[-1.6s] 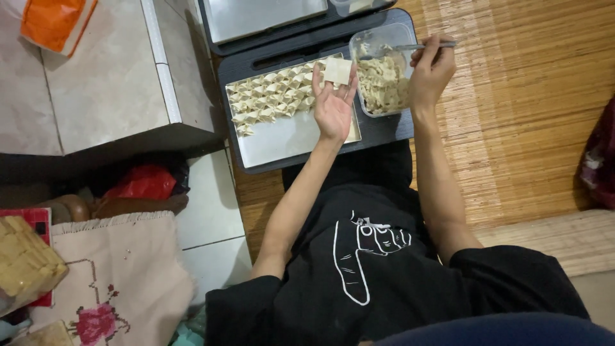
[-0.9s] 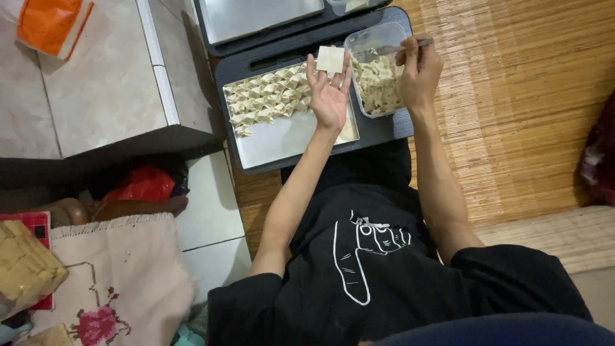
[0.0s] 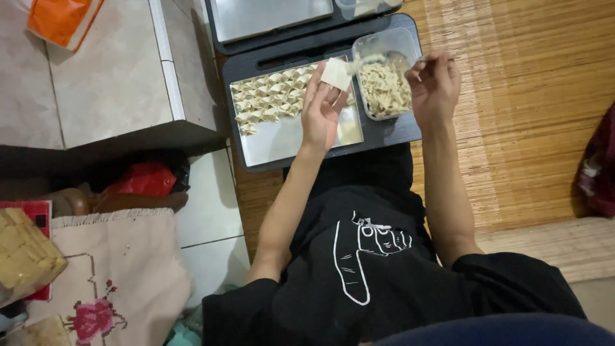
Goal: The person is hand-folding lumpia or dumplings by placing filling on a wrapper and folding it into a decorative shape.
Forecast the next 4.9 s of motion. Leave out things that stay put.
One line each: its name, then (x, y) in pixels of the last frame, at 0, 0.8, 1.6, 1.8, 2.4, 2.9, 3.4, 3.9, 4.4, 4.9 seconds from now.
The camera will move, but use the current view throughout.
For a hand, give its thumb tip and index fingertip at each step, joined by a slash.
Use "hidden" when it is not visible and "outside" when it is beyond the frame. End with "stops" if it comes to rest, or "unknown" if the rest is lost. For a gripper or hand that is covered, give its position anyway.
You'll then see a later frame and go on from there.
square dumpling wrapper: (336, 74) (333, 90) (322, 85) (320, 85) (329, 91) (338, 90) (339, 96) (341, 95) (336, 88) (334, 82)
metal fork: (404, 62) (387, 85) (405, 80) (406, 77) (414, 92) (425, 62) (421, 60) (419, 73) (418, 93) (413, 97)
left hand: (327, 87)/(323, 63) (322, 101)/(324, 73) (309, 95)/(306, 67) (306, 95)/(303, 67) (317, 90)/(323, 78) (326, 94)/(335, 73) (327, 97)/(336, 78) (330, 96)/(337, 76) (322, 86)/(331, 67) (321, 84)/(333, 64)
right hand: (443, 54)/(432, 58) (420, 77)/(411, 77) (453, 74)/(441, 73) (452, 80)/(441, 76) (464, 87)/(452, 88) (474, 61)/(466, 57) (476, 55)/(461, 55) (466, 72)/(456, 68) (466, 106)/(458, 100) (457, 109)/(456, 103)

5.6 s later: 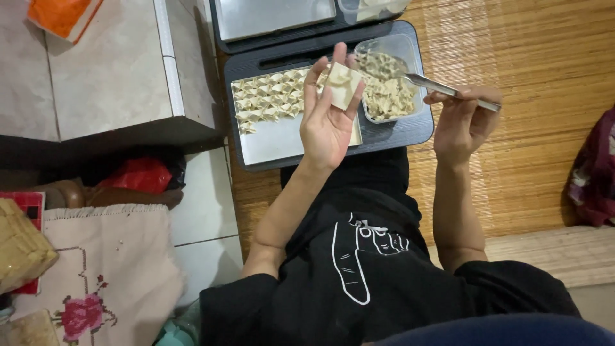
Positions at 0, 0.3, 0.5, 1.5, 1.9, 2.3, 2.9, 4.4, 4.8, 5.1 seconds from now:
square dumpling wrapper: (343, 86) (334, 79) (328, 78) (343, 105) (350, 104) (351, 102) (350, 100) (344, 78) (331, 75) (334, 74)
metal fork: (430, 85) (400, 96) (394, 101) (402, 69) (406, 59) (406, 60) (422, 58) (400, 98) (425, 89) (413, 100)
left hand: (331, 89)/(323, 62) (327, 87)/(308, 49) (315, 83)/(300, 48) (335, 106)/(333, 81) (342, 104)/(340, 80) (344, 103)/(339, 78) (339, 97)/(336, 75) (328, 81)/(328, 46) (307, 80)/(309, 43) (309, 82)/(310, 43)
right hand: (469, 102)/(466, 94) (439, 110)/(437, 104) (431, 115)/(429, 110) (414, 60)/(411, 69) (414, 48)/(413, 53) (413, 48)/(404, 53) (450, 52)/(437, 55) (435, 109)/(434, 103) (458, 108)/(459, 102) (442, 120)/(444, 116)

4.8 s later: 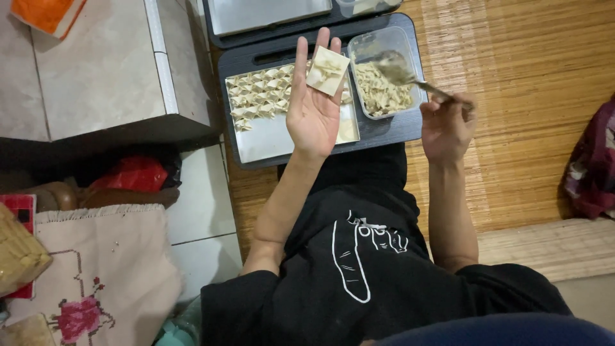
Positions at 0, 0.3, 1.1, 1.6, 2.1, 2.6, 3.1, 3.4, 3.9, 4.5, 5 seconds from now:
square dumpling wrapper: (328, 71) (330, 71) (342, 71) (339, 78) (324, 84) (312, 91) (321, 98) (324, 103) (324, 103) (332, 115) (334, 122)
metal fork: (423, 86) (412, 96) (395, 102) (404, 106) (417, 77) (395, 90) stops
left hand: (303, 77)/(304, 39) (305, 78)/(306, 39) (329, 82)/(326, 41) (325, 83)/(321, 43) (291, 84)/(298, 48) (280, 96)/(277, 57) (305, 119)/(283, 70) (308, 121)/(285, 75) (309, 119)/(290, 71) (337, 131)/(287, 81) (345, 132)/(294, 83)
right hand: (456, 104)/(457, 98) (440, 117)/(443, 112) (422, 109)/(416, 102) (436, 104)/(432, 99) (435, 79)/(433, 75) (401, 99)/(411, 80) (339, 126)/(338, 116) (332, 123)/(338, 113) (336, 114)/(338, 113) (339, 127)/(352, 115) (343, 126)/(351, 126)

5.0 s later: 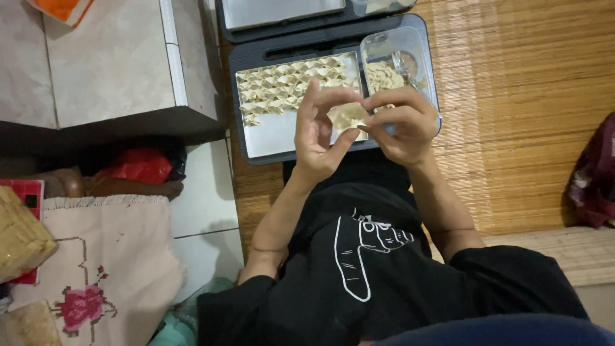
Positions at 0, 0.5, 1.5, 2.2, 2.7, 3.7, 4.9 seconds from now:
square dumpling wrapper: (349, 116) (361, 124) (353, 129) (345, 128) (350, 129) (351, 127) (354, 104)
left hand: (359, 127)/(311, 76) (360, 132)/(306, 83) (359, 136)/(302, 92) (351, 134)/(302, 91) (352, 133)/(304, 91) (356, 128)/(313, 97) (356, 119)/(340, 103)
right hand: (357, 121)/(366, 121) (362, 127)/(372, 125) (357, 129)/(368, 130) (357, 131)/(366, 121) (357, 130)/(359, 121) (351, 134)/(356, 122) (359, 108)/(357, 103)

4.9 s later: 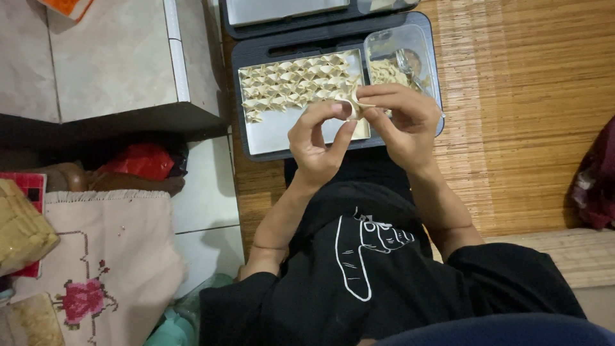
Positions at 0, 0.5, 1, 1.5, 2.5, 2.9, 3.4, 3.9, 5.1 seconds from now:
square dumpling wrapper: (356, 104) (356, 100) (352, 115) (348, 115) (368, 138) (371, 136) (371, 142) (373, 145) (357, 132)
left hand: (357, 119)/(342, 102) (332, 118)/(323, 84) (338, 112)/(351, 101) (331, 111)/(341, 106) (356, 139)/(360, 128) (367, 138)/(365, 126) (373, 144)/(368, 136) (375, 144)/(367, 135) (357, 128)/(331, 116)
right hand: (361, 108)/(359, 102) (369, 100)/(366, 97) (365, 109)/(363, 106) (370, 102)/(362, 91) (366, 138)/(368, 123) (368, 133)/(371, 119) (370, 143)/(372, 129) (373, 145)/(372, 135) (359, 135)/(360, 125)

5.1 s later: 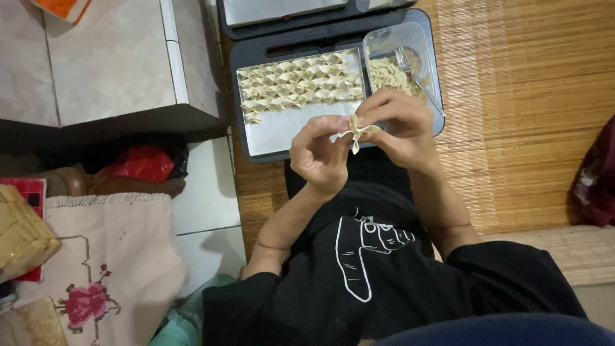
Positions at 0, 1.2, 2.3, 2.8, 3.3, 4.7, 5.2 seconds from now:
square dumpling wrapper: (355, 133) (356, 130) (342, 121) (343, 129) (332, 121) (343, 122) (355, 128)
left hand: (355, 129)/(328, 116) (355, 137)/(324, 118) (340, 131)/(316, 119) (342, 130)/(314, 112) (335, 125)/(304, 115) (344, 122)/(321, 113) (355, 128)/(333, 111)
right hand: (357, 136)/(358, 125) (360, 128)/(362, 121) (345, 129)/(347, 120) (346, 128)/(346, 124) (338, 134)/(349, 113) (348, 140)/(354, 119) (357, 126)/(359, 119)

